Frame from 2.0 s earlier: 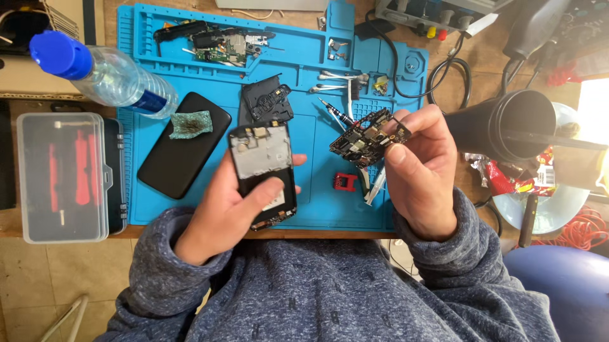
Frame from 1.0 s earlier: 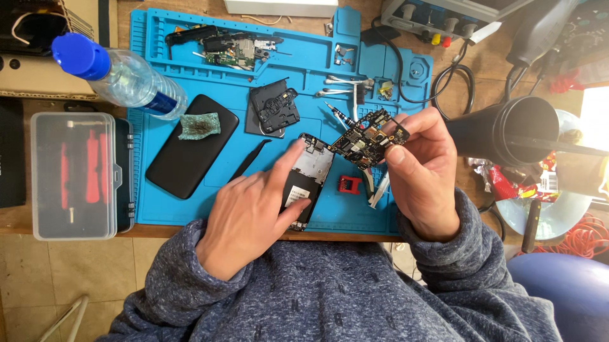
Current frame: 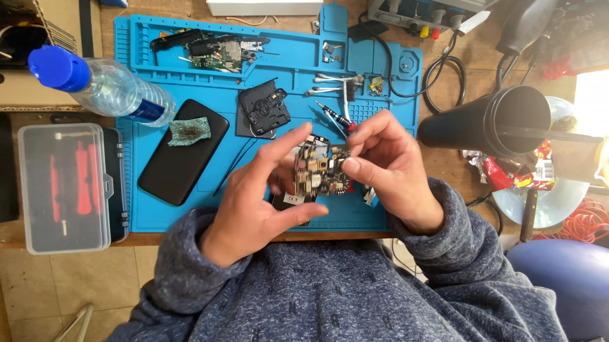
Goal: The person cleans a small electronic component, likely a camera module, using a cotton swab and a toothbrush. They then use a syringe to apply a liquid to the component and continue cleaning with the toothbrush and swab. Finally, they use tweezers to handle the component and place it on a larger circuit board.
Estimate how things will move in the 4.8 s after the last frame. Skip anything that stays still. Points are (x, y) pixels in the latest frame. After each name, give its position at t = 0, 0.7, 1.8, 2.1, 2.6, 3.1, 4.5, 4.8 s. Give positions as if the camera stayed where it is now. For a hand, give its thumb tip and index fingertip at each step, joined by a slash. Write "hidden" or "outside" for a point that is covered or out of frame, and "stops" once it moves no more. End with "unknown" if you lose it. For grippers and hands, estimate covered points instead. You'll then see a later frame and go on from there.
black phone motherboard: (324, 170) (311, 188) (321, 191) (323, 194) stops
left hand: (325, 214)/(302, 131) (329, 224)/(303, 162) (330, 187)/(319, 178) (326, 189)/(321, 181) (333, 189)/(321, 183) (335, 191)/(323, 186) (339, 203)/(319, 179) (340, 201)/(320, 175)
right hand: (346, 162)/(357, 144) (345, 168)/(351, 162) (322, 181)/(339, 176) (323, 180)/(342, 173) (330, 186)/(345, 169) stops

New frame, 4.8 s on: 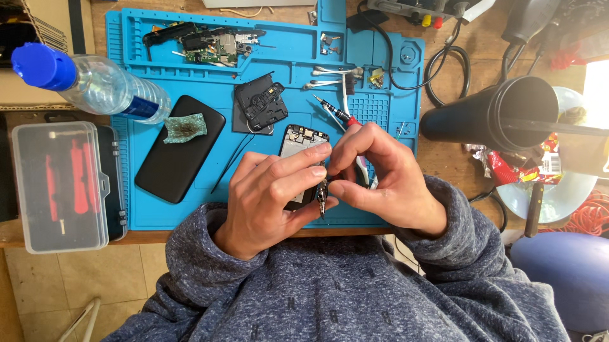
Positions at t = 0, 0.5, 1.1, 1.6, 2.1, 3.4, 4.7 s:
black phone motherboard: (322, 194) (324, 194) (321, 195) (328, 195) (327, 195) (326, 194) (336, 185)
left hand: (338, 199)/(318, 172) (336, 194)/(322, 170) (342, 226)/(318, 166) (342, 202)/(323, 165) (345, 211)/(317, 169) (322, 186)/(313, 179) (307, 189)/(295, 182)
right hand: (330, 184)/(343, 169) (327, 181)/(345, 173) (330, 187)/(347, 179) (330, 180)/(349, 165) (326, 180)/(342, 152) (330, 178)/(343, 149) (338, 164)/(344, 143)

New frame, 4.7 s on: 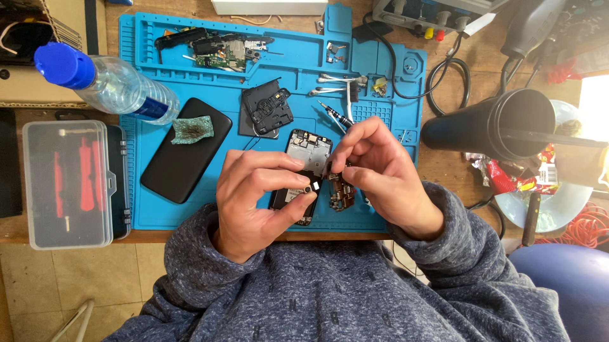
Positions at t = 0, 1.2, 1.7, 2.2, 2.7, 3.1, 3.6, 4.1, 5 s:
black phone motherboard: (340, 188) (302, 201) (303, 199) (297, 189) (293, 192) stops
small camera module: (312, 187) (293, 186) (295, 187) (297, 192) (318, 206) (323, 212) (322, 208) (320, 203) (300, 200)
left hand: (313, 191)/(301, 184) (293, 195)/(282, 182) (296, 196)/(281, 186) (301, 200)/(283, 196) (322, 209)/(309, 205) (326, 222)/(315, 206) (328, 214)/(318, 195) (325, 210)/(317, 196) (309, 210)/(291, 195)
right hand: (342, 167)/(349, 147) (297, 220)/(287, 197) (301, 216)/(297, 202) (309, 216)/(298, 204) (326, 204)/(323, 205) (329, 205)/(330, 212) (329, 203)/(326, 206) (326, 202)/(326, 200) (378, 144)/(381, 145)

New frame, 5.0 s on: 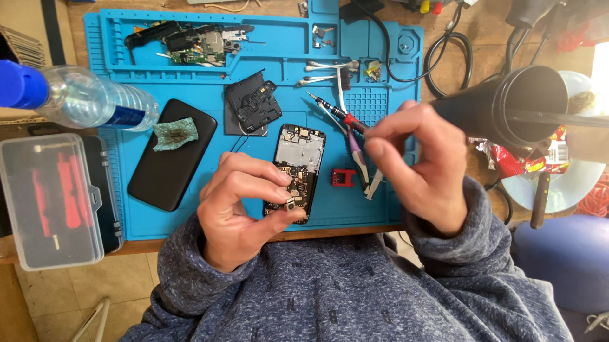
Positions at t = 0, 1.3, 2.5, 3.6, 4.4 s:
small camera module: (291, 203) (289, 203) (299, 209) (302, 215) (303, 216)
white cotton swab: (332, 119) (361, 150) (326, 200) (320, 206) (324, 209)
left hand: (301, 213)/(281, 199) (301, 211)/(276, 200) (312, 219)/(287, 206) (315, 222)/(294, 209) (314, 225)/(293, 211)
right hand: (371, 138)/(375, 138) (345, 158)/(353, 151) (322, 207)/(321, 199) (322, 205)/(322, 201) (326, 206)/(327, 206)

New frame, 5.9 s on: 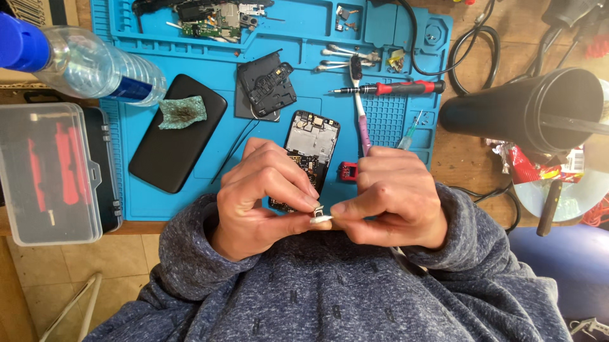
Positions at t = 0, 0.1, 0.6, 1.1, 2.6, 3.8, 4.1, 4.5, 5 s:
white cotton swab: (337, 216) (335, 209) (337, 210) (338, 210) (334, 211) (339, 212) (337, 215) (379, 168) (380, 225)
left hand: (324, 222)/(310, 206) (329, 226)/(311, 207) (330, 226)/(311, 208) (329, 227)/(312, 207) (332, 221)/(311, 207) (327, 225)/(311, 207) (332, 220)/(313, 207) (330, 227)/(318, 205) (330, 225)/(325, 205)
right hand: (333, 216)/(340, 211) (334, 209)/(338, 204) (336, 212)/(341, 207) (335, 211)/(342, 207) (338, 218)/(337, 203) (341, 210)/(347, 203) (335, 217)/(339, 208) (374, 171)/(379, 163) (347, 217)/(343, 203)

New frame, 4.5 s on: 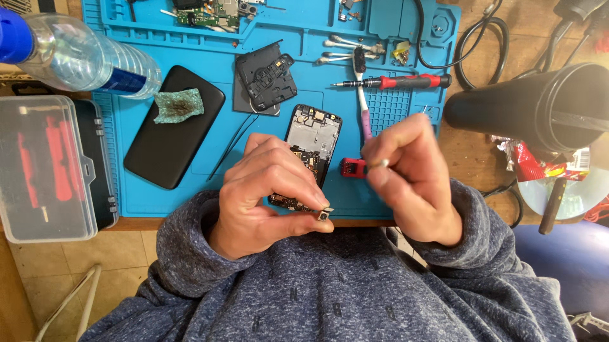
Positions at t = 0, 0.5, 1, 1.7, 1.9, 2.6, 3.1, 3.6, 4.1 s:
small camera module: (324, 215) (328, 212) (335, 207) (330, 196) (334, 188) (338, 181) stops
white cotton swab: (383, 165) (383, 224) (382, 199) (400, 144) (400, 154) (389, 138) stops
syringe with green needle: (413, 138) (413, 138) (413, 138) (413, 138) (413, 138) (413, 138) (432, 174) (478, 222) (456, 247)
left hand: (331, 227)/(319, 204) (332, 225)/(327, 203) (335, 215)/(323, 188) (335, 196)/(327, 194) (338, 189)/(332, 185) (344, 179)/(335, 177) (344, 187)/(338, 179) stops
right hand: (378, 169)/(383, 160) (349, 217)/(346, 202) (342, 213)/(349, 200) (415, 148)/(403, 149) (404, 154)/(402, 146) (401, 176)/(392, 163) (401, 172)/(398, 167) (452, 195)/(445, 190) (464, 217)/(466, 201)

